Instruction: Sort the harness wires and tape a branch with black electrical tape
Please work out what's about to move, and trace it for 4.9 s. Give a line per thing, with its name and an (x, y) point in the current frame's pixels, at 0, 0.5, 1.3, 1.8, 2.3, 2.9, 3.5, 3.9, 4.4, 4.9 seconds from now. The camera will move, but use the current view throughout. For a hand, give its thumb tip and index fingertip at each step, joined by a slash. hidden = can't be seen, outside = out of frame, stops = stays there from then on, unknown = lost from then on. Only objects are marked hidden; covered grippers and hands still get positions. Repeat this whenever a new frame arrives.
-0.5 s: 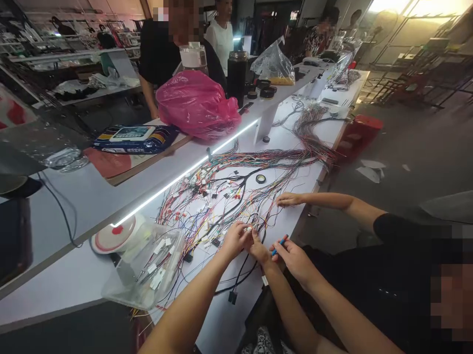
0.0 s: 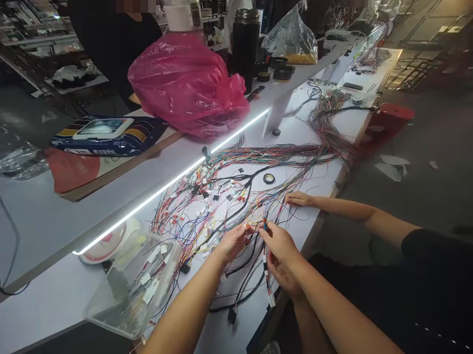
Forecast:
blue and orange pen-like tool: (267, 228) (252, 236) (280, 231) (287, 230) (275, 228) (275, 231) (273, 231) stops
harness branch with white connector: (251, 229) (246, 235) (251, 231) (260, 236) (267, 244) stops
left hand: (246, 226)/(251, 229) (245, 226)/(246, 232) (248, 231)/(251, 228) (265, 241)/(265, 235) (269, 252)/(275, 247) (272, 253)/(277, 247) (270, 253)/(276, 248) (268, 252)/(275, 248) (268, 254)/(272, 245) (269, 253)/(271, 244)
right hand: (261, 230)/(259, 230) (246, 239)/(246, 244) (273, 235)/(267, 231) (278, 233)/(274, 228) (270, 236)/(268, 227) (272, 237)/(267, 226) (270, 238)/(265, 228) (269, 239)/(263, 229) stops

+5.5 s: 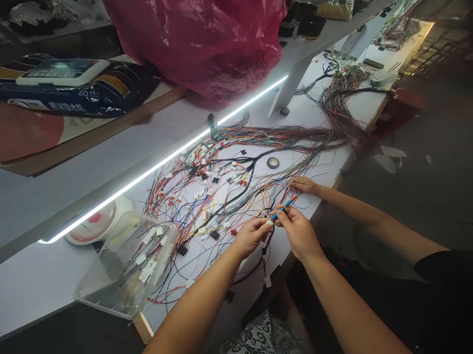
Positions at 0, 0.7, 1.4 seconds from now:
blue and orange pen-like tool: (283, 208) (284, 209) (274, 224)
right hand: (278, 210)/(276, 208) (278, 211)/(276, 210) (277, 225)/(274, 224)

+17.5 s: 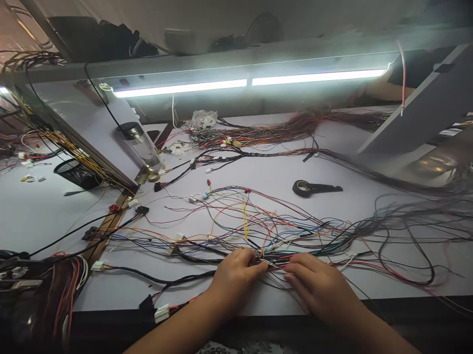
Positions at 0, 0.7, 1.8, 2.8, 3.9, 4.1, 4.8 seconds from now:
long multicolored wire harness: (269, 261) (266, 257) (280, 251) (266, 256) stops
left hand: (260, 271)/(269, 267) (258, 257)/(263, 252) unknown
right hand: (290, 276)/(287, 277) (251, 302)/(243, 303) (314, 272)/(300, 262) (395, 236)/(375, 232) (379, 223)/(375, 226) (381, 247)/(375, 243) unknown

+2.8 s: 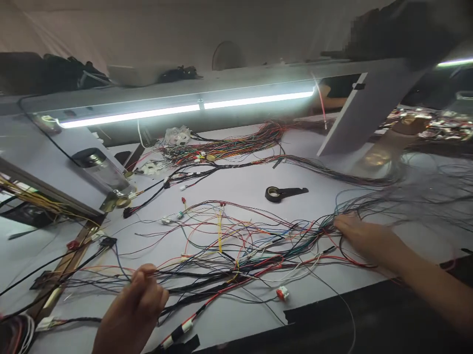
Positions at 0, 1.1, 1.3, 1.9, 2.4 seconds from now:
left hand: (155, 275)/(162, 277) (234, 300)/(251, 280) (233, 300)/(252, 281) (232, 303)/(252, 282) (240, 299)/(257, 280)
right hand: (352, 229)/(338, 227) (339, 219)/(338, 222) (343, 242)/(339, 238) unknown

